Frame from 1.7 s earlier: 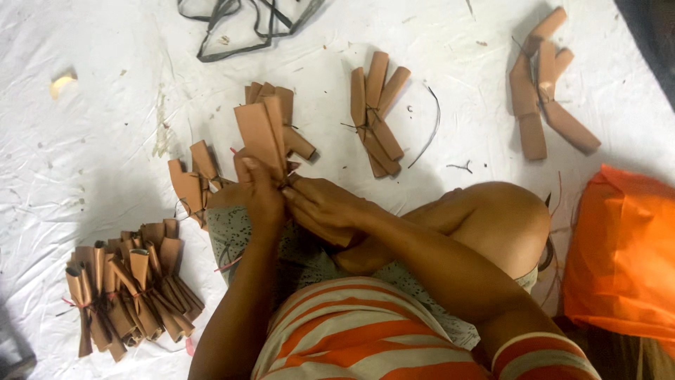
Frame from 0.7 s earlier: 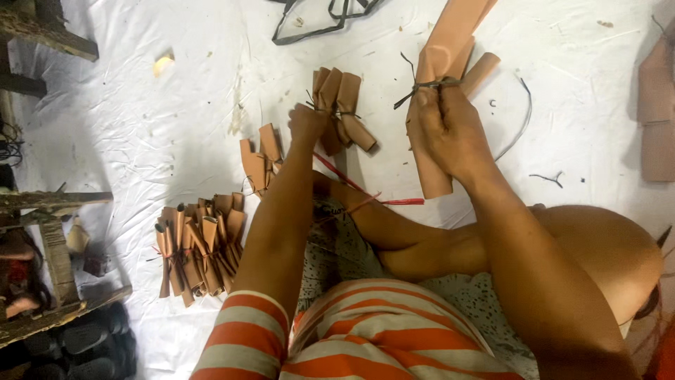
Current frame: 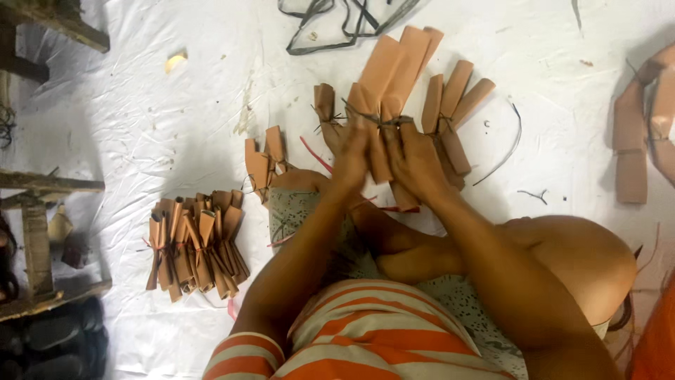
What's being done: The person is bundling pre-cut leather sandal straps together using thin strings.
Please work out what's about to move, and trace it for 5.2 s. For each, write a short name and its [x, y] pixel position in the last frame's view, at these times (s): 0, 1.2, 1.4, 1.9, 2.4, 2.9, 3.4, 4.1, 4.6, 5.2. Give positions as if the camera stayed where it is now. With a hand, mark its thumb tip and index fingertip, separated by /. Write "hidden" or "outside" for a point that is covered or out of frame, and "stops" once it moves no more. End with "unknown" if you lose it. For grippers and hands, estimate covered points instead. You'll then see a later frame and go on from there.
bunch of tan leather straps: [386, 116] [375, 147] [359, 152] [294, 188] [269, 206] [237, 263] [283, 254] [286, 220] [289, 229] [286, 216]
thin red string: [353, 205] [353, 205] [353, 205] [353, 205] [353, 205] [350, 207] [347, 213] [343, 221] [317, 201] [333, 194]
left hand: [359, 125]/[366, 123] [270, 195]/[254, 195] [248, 197]/[248, 198] [275, 201]/[282, 181] [253, 218]/[255, 198] [230, 269]/[233, 248] [272, 260]/[271, 219] [287, 238]/[271, 205] [299, 242]/[294, 219] [279, 237]/[260, 211]
right hand: [390, 132]/[394, 135] [371, 158]/[383, 178] [354, 167]/[369, 179] [302, 212]/[317, 213] [278, 240]/[279, 222] [288, 238]/[288, 231] [289, 241]/[291, 233] [288, 265]/[292, 265] [304, 244]/[310, 246] [302, 244]/[302, 248]

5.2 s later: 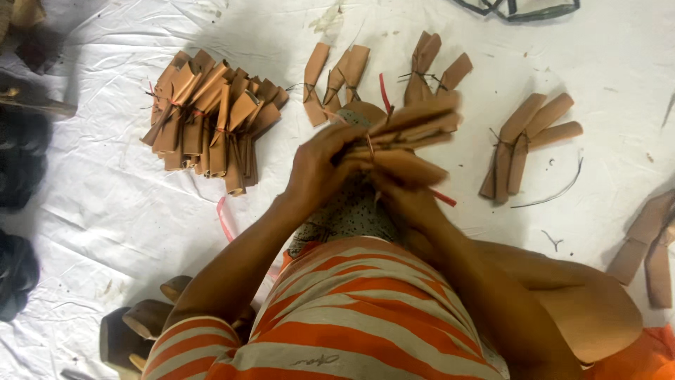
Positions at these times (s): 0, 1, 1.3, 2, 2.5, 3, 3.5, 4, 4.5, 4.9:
bunch of tan leather straps: [380, 148] [374, 184] [376, 166] [361, 165] [361, 156] [367, 160] [364, 161] [365, 165] [344, 161] [354, 175]
thin red string: [370, 148] [374, 153] [376, 154] [364, 158] [359, 152] [367, 158] [362, 162] [372, 162] [346, 150] [349, 173]
left hand: [369, 165]/[369, 129] [381, 161]/[386, 159] [365, 156]/[359, 156] [366, 159]/[365, 162] [355, 153]/[353, 156] [361, 161]/[362, 164] [365, 160]/[364, 165] [352, 163]/[351, 167] [327, 130]/[329, 129] [346, 163]/[339, 169]
right hand: [371, 183]/[367, 187] [386, 160]/[390, 163] [396, 148]/[393, 157] [367, 146]/[368, 149] [369, 157]/[368, 156] [380, 157]/[378, 159] [370, 168]/[376, 162] [391, 154]/[395, 158] [372, 167]/[368, 169] [350, 198]/[347, 198]

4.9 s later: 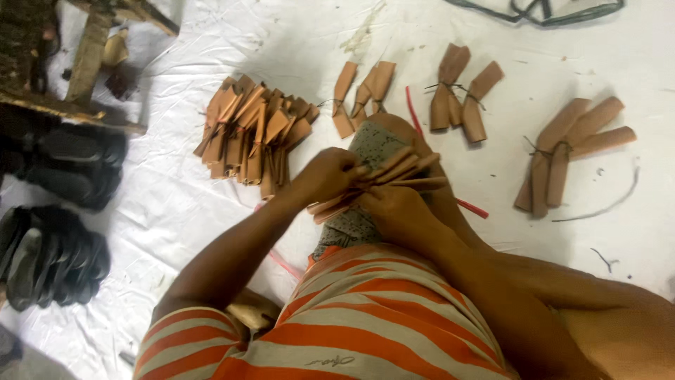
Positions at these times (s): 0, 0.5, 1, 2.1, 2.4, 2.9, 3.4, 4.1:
left hand: [363, 170]/[357, 176] [372, 184]/[377, 183] [363, 175]/[367, 176] [363, 175]/[363, 178] [361, 177]/[362, 180] [364, 176]/[364, 178] [364, 178]/[369, 179] [357, 167]/[358, 170]
right hand: [366, 204]/[364, 203] [381, 181]/[381, 192] [374, 177]/[374, 168] [371, 178]/[374, 175] [368, 177]/[367, 173] [369, 179]/[370, 179] [378, 174]/[380, 176] [391, 166]/[402, 171]

